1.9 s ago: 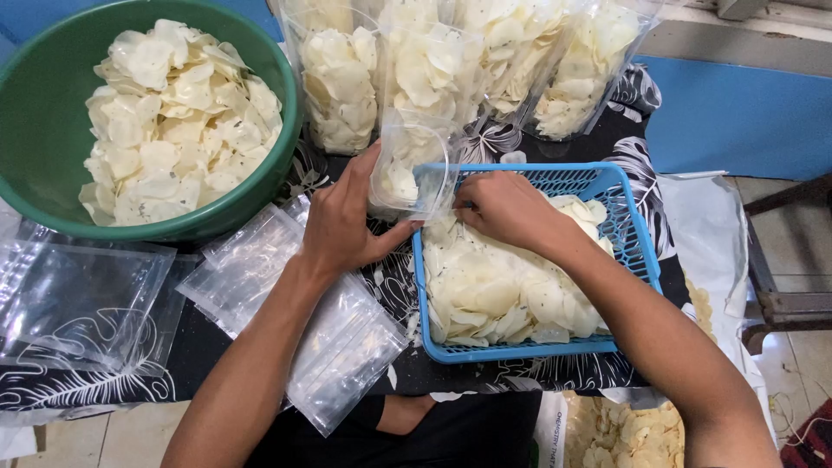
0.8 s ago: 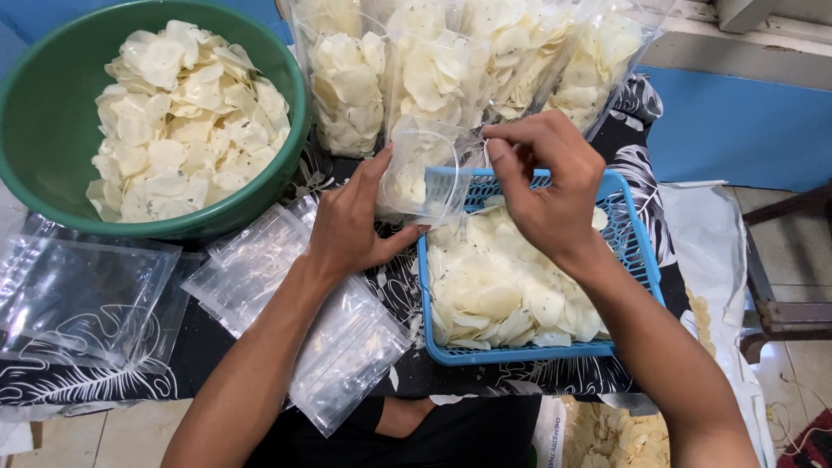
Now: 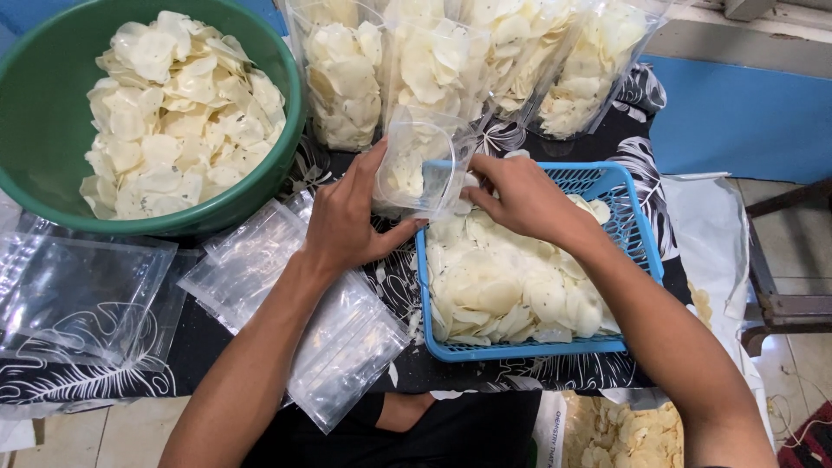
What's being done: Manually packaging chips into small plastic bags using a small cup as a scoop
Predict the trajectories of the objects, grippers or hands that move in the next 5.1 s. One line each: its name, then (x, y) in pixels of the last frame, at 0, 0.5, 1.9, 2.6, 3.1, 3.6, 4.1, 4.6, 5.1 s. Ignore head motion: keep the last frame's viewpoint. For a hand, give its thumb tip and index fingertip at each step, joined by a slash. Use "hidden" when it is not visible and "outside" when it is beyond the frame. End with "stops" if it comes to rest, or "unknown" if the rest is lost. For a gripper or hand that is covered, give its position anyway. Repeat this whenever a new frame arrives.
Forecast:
thin pale chip: hidden hidden hidden hidden hidden hidden hidden (496, 120) (449, 164)
right hand: (471, 192)/(477, 184) (464, 162)/(488, 130) (480, 190)/(473, 174) (458, 207)/(467, 205) (528, 116)/(526, 111) (475, 156)/(475, 144) (454, 226)/(462, 207) (490, 136)/(487, 129) (471, 141)/(444, 125)

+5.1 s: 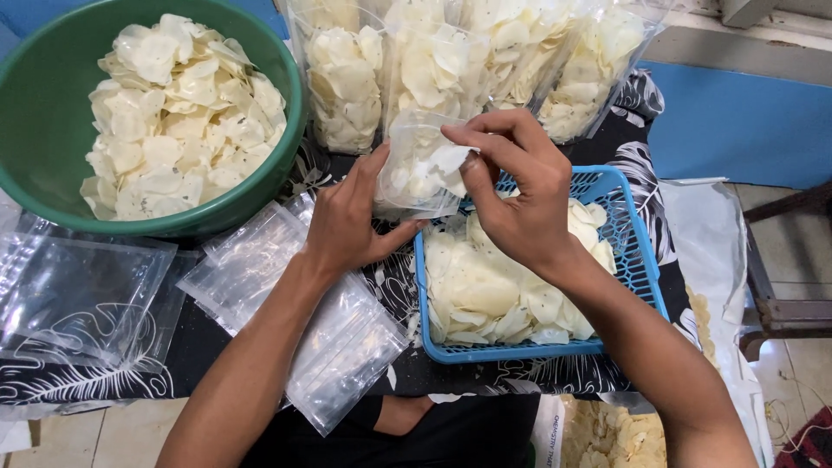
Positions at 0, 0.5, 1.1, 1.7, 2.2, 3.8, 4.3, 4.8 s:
right hand: (471, 143)/(444, 127) (502, 120)/(482, 108) (465, 206)/(465, 202) (459, 221)/(458, 217) (442, 232)/(433, 228) (482, 138)/(486, 130) (494, 368)/(499, 396) unknown

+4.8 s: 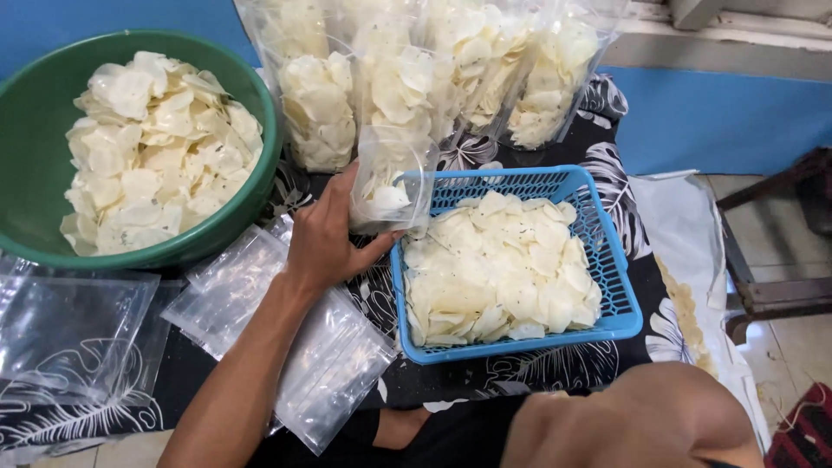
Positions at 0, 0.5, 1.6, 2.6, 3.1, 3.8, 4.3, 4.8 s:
clear plastic pouch partly filled with chips: (391, 182) (392, 188) (381, 187) (374, 179) (376, 180) (380, 187) (374, 188) (371, 181)
left hand: (395, 228)/(355, 162) (396, 231)/(355, 165) (388, 228)/(350, 160) (384, 228)/(345, 158) (386, 228)/(346, 159) (387, 231)/(348, 160) (395, 240)/(341, 152) (385, 227)/(334, 150)

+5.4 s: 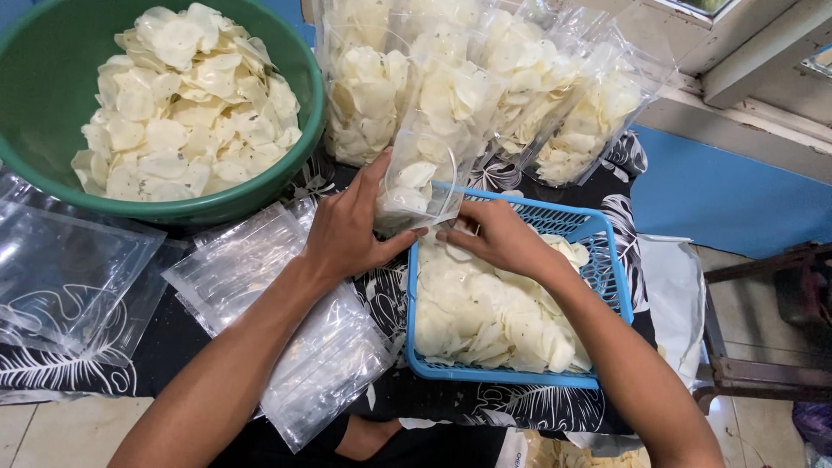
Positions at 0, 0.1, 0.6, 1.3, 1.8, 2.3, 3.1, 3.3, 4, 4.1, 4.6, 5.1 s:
clear plastic pouch partly filled with chips: (420, 182) (419, 183) (423, 186) (424, 185) (425, 183) (419, 181) (402, 191) (400, 192) (401, 192) (404, 193) (408, 203) (411, 201)
pale round chip: hidden hidden (490, 232) (466, 145) hidden hidden hidden hidden hidden hidden hidden hidden
small bunch of pale chips: hidden hidden hidden hidden hidden hidden hidden (457, 214) (512, 161) (520, 163) (475, 186) hidden
left hand: (420, 230)/(394, 149) (419, 228)/(394, 150) (419, 229)/(395, 153) (422, 230)/(398, 152) (420, 230)/(398, 155) (420, 227)/(394, 152) (428, 240)/(392, 166) (426, 239)/(391, 168) (423, 240)/(390, 173) (421, 242)/(390, 172) (421, 248)/(396, 178) (418, 240)/(390, 175)
right hand: (445, 239)/(453, 234) (438, 248)/(440, 243) (479, 204)/(474, 205) (476, 131)/(475, 102) (463, 215)/(466, 203) (448, 259)/(448, 253) (464, 227)/(466, 223) (469, 223)/(469, 208) (512, 159)/(510, 142) (519, 157)/(523, 132) (486, 186)/(475, 158) (495, 180)/(504, 166)

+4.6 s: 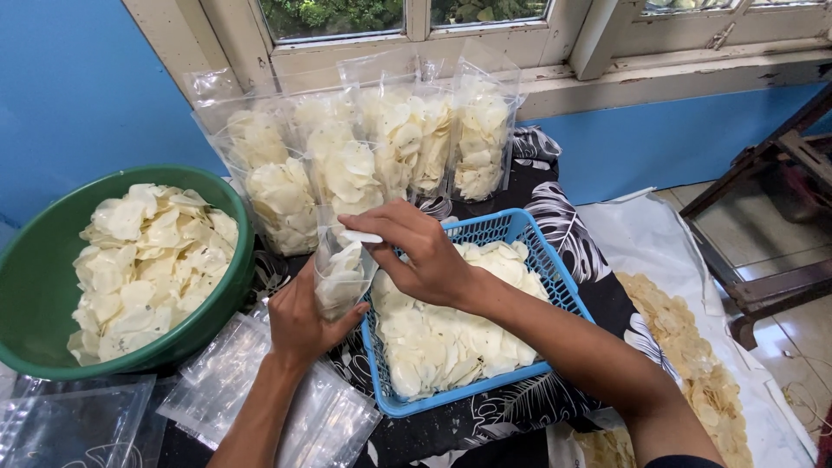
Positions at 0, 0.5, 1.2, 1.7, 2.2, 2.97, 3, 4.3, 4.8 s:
clear plastic pouch partly filled with chips: (342, 270) (347, 266) (335, 263) (335, 265) (336, 263) (336, 262) (336, 261) (333, 272) (336, 287)
right hand: (366, 239)/(345, 223) (394, 225)/(396, 211) (424, 297)/(400, 282) (424, 304)/(418, 289) (417, 282)/(415, 280) (415, 259)/(415, 260) (415, 260)/(415, 260) (384, 256)/(387, 257) (377, 237)/(379, 237)

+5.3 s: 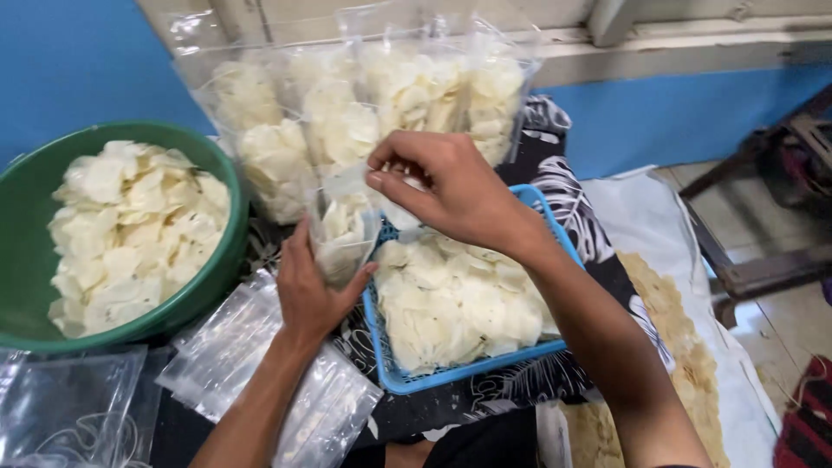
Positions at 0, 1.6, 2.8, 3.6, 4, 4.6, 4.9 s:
thin pale chip: hidden hidden hidden hidden hidden (390, 249) (411, 186)

